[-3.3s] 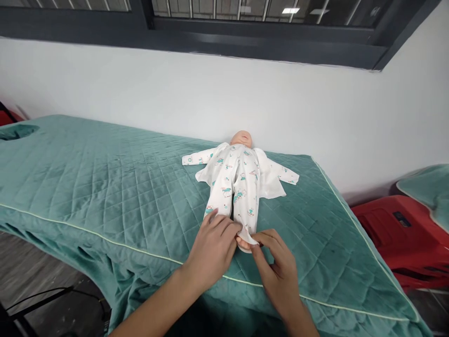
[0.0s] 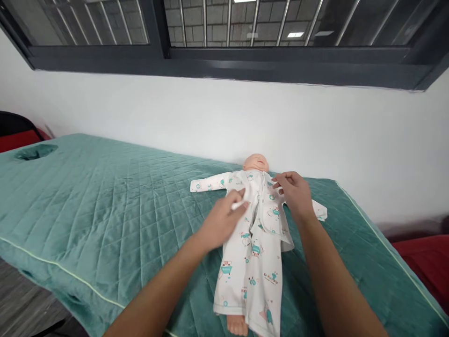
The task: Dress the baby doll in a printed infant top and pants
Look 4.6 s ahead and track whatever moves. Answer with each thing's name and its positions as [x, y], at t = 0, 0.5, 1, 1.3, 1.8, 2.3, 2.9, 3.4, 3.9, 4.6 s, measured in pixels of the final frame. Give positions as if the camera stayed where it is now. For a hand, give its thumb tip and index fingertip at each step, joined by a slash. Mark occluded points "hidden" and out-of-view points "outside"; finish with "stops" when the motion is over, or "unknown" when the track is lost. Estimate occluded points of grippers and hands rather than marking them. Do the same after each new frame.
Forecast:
left hand: [248, 202]/[240, 209] [251, 185]/[255, 187] [256, 171]/[257, 174] [254, 171]/[253, 172] [257, 170]/[255, 171] [253, 171]/[254, 173] [254, 174]/[257, 172] [259, 174]/[256, 170] [255, 174]/[256, 169] [255, 173]/[257, 174]
right hand: [276, 174]/[277, 179] [260, 176]/[266, 181] [265, 175]/[263, 177] [263, 174]/[261, 174] [258, 175]/[258, 173] [258, 175]/[257, 173] [258, 175]/[256, 174] [257, 176]/[256, 174] [259, 176]/[258, 173] [261, 171]/[258, 173]

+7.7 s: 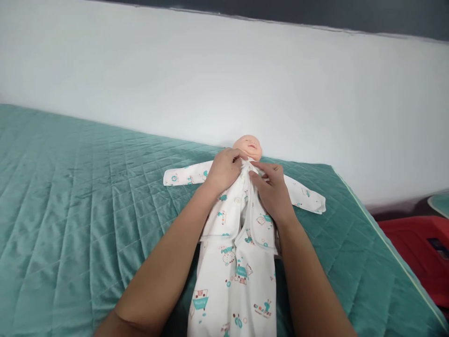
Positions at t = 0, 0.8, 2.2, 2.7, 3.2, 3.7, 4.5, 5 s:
left hand: [237, 159]/[248, 160] [239, 159]/[251, 160] [244, 182]/[243, 185] [245, 183]/[243, 185] [254, 178]/[250, 183] [249, 182]/[248, 183] [251, 181]/[244, 181] [251, 184]/[248, 180]
right hand: [251, 172]/[249, 162] [249, 173]/[245, 165] [245, 197]/[250, 189] [251, 190]/[252, 187] [258, 184]/[257, 184] [253, 186]/[252, 187] [243, 189]/[247, 181] [244, 192]/[245, 177]

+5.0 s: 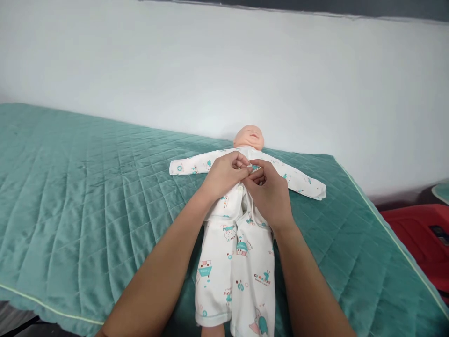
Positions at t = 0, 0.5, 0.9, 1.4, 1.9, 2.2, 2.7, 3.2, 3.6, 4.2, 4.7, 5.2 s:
left hand: [253, 169]/[250, 166] [244, 169]/[245, 169] [247, 189]/[242, 190] [249, 188]/[242, 192] [255, 182]/[244, 186] [252, 180]/[246, 186] [251, 183]/[241, 189] [241, 190]/[245, 188] [237, 191]/[245, 184] [242, 195]/[247, 186] [222, 158]/[223, 157] [246, 170]/[257, 166]
right hand: [246, 177]/[248, 163] [243, 177]/[248, 166] [253, 188]/[261, 196] [252, 178]/[262, 195] [249, 176]/[252, 188] [248, 174]/[250, 193] [251, 173]/[250, 186] [252, 172]/[251, 185] [251, 173]/[251, 186] [260, 170]/[259, 184] [266, 172]/[262, 168] [259, 171]/[256, 158]

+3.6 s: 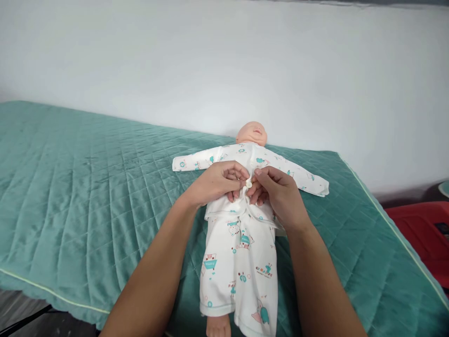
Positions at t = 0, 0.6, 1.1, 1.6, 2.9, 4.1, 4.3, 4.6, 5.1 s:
left hand: [240, 187]/[249, 180] [245, 191]/[250, 182] [225, 154]/[226, 153] [249, 166]/[260, 162] [253, 156]/[261, 153] [248, 155]/[251, 148] [250, 156]/[257, 149] [250, 156]/[254, 155] [250, 158]/[254, 161]
right hand: [255, 169]/[254, 182] [264, 166]/[262, 180] [270, 168]/[265, 164] [263, 167]/[259, 154] [257, 156]/[252, 149] [271, 153]/[272, 155] [274, 152]/[274, 154] [272, 152]/[272, 155] [263, 157]/[258, 157]

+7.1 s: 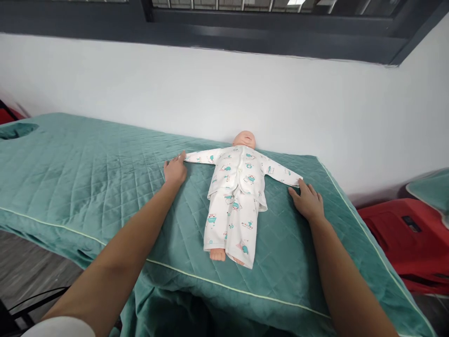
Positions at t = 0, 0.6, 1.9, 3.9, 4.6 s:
left hand: [184, 163]/[186, 152] [182, 162]/[185, 156] [209, 194]/[209, 195] [177, 237]/[184, 233] [176, 238]/[184, 233]
right hand: [290, 187]/[299, 179] [290, 187]/[298, 179] [261, 232]/[260, 219] [266, 225]/[250, 205] [235, 191]/[227, 184]

